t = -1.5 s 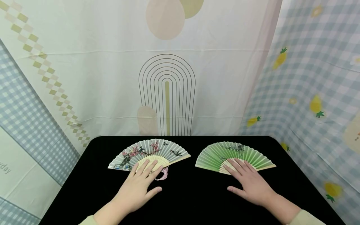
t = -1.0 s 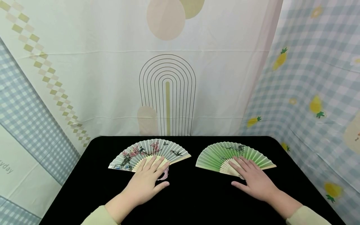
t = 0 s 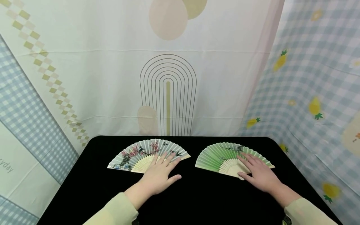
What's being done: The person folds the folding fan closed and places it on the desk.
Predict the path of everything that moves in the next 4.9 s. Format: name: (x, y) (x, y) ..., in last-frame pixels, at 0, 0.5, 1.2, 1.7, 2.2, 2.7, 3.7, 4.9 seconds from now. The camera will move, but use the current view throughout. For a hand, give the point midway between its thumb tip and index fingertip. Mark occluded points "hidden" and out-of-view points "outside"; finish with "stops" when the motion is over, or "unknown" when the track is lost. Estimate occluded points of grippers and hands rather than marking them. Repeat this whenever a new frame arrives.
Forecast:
right hand: (239, 164) (242, 162) (248, 158) (251, 159) (256, 159) (259, 159) (260, 158) (259, 155)

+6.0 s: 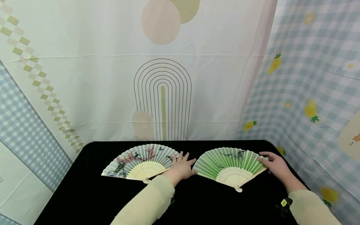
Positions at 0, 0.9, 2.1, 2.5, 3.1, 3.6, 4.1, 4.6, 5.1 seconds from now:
green folding fan: (231, 166) (231, 165) (231, 166) (231, 166) (232, 164) (232, 163) (233, 162) (233, 160) (231, 159)
right hand: (259, 156) (264, 153) (263, 151) (264, 151) (266, 149) (267, 150) stops

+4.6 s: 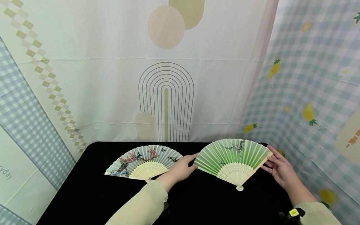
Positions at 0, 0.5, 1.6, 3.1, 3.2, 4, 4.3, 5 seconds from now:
green folding fan: (233, 161) (232, 160) (229, 158) (226, 158) (226, 157) (222, 160) stops
left hand: (199, 159) (197, 158) (192, 159) (190, 158) (190, 158) (189, 156) stops
right hand: (269, 151) (269, 150) (267, 151) (264, 150) (264, 150) (259, 151) (257, 151) (256, 150)

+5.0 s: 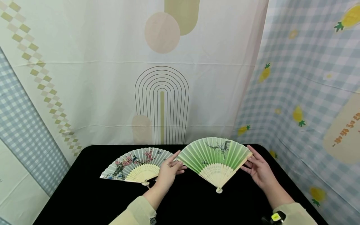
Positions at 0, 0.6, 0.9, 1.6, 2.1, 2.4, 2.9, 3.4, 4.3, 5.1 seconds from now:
green folding fan: (215, 161) (213, 164) (212, 164) (212, 165) (210, 165) (210, 165) (210, 165) (209, 167) (207, 169) (205, 171)
right hand: (249, 151) (245, 151) (245, 151) (242, 150) (241, 150) (240, 150) (239, 149) (236, 150) (231, 151) (227, 152)

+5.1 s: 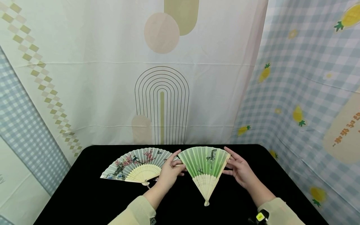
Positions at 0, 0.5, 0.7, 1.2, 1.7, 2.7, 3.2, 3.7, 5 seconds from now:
green folding fan: (205, 171) (203, 172) (203, 172) (202, 173) (201, 173) (202, 174) (201, 175) (201, 176) (200, 178)
left hand: (184, 157) (184, 157) (183, 157) (184, 156) (185, 156) (188, 156) (188, 157) (190, 157) (191, 159)
right hand: (226, 152) (224, 153) (223, 153) (220, 153) (220, 153) (217, 154) (214, 154) (213, 155) (209, 156)

